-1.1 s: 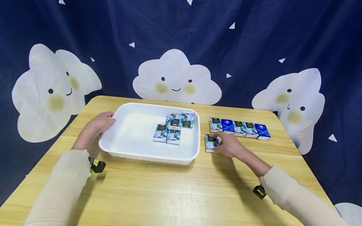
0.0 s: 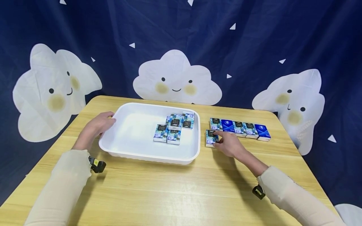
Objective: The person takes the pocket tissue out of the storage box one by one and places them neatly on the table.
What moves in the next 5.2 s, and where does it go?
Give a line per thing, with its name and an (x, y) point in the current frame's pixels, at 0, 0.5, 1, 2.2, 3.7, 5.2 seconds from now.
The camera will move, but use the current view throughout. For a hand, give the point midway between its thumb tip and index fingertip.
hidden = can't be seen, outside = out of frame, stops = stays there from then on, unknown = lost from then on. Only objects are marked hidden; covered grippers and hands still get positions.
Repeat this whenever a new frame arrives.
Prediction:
floral pocket tissue pack: (175, 122) (175, 122) (175, 122) (175, 122) (175, 122) (176, 129)
right hand: (213, 139) (213, 139) (213, 139) (185, 121) (170, 119) (173, 129)

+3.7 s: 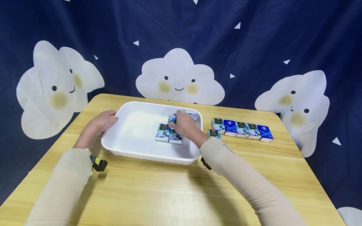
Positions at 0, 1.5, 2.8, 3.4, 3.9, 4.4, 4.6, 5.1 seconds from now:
floral pocket tissue pack: (177, 122) (178, 129) (189, 122) (204, 128) (218, 134) (231, 140) (233, 144) (232, 148)
right hand: (172, 118) (176, 128) (187, 120) (202, 124) (219, 135) (230, 140) (233, 145) (233, 150)

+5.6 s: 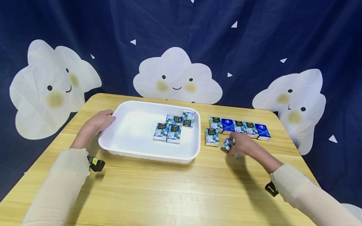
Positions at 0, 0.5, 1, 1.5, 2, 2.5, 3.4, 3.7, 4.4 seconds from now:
floral pocket tissue pack: (231, 148) (232, 148) (229, 147) (225, 143) (225, 140) (224, 139) (224, 138) (224, 138) hidden
right hand: (230, 147) (230, 144) (228, 152) (226, 144) (225, 140) (226, 139) (226, 139) (224, 139) (209, 129)

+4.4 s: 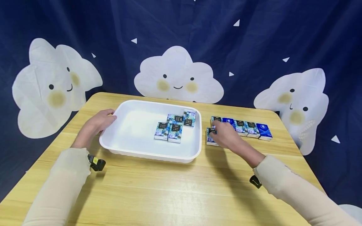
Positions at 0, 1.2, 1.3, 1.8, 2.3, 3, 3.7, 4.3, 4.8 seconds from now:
right hand: (210, 129) (179, 130) (177, 131) (173, 134) (168, 133) (171, 137) stops

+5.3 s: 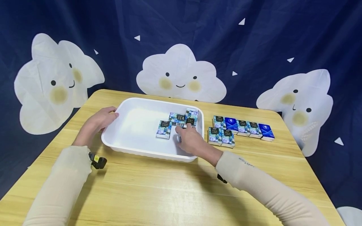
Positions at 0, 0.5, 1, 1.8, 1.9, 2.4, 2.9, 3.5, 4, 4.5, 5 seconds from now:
floral pocket tissue pack: (182, 135) (185, 135) (186, 134) (186, 137) (185, 137) (187, 135) (192, 125) (207, 120) (230, 123) (244, 131) (244, 144)
right hand: (176, 138) (181, 133) (182, 133) (183, 133) (184, 133) (185, 129) (191, 121) (207, 114) (231, 116) (246, 125) (245, 138)

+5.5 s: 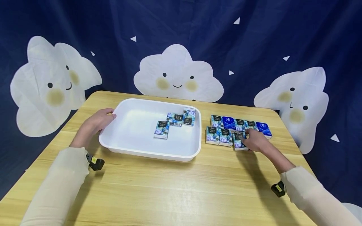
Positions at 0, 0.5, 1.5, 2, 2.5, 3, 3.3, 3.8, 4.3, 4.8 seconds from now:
right hand: (243, 137) (239, 140) (237, 139) (237, 139) (237, 139) (235, 130) (231, 122) (216, 119) (204, 119) (197, 117)

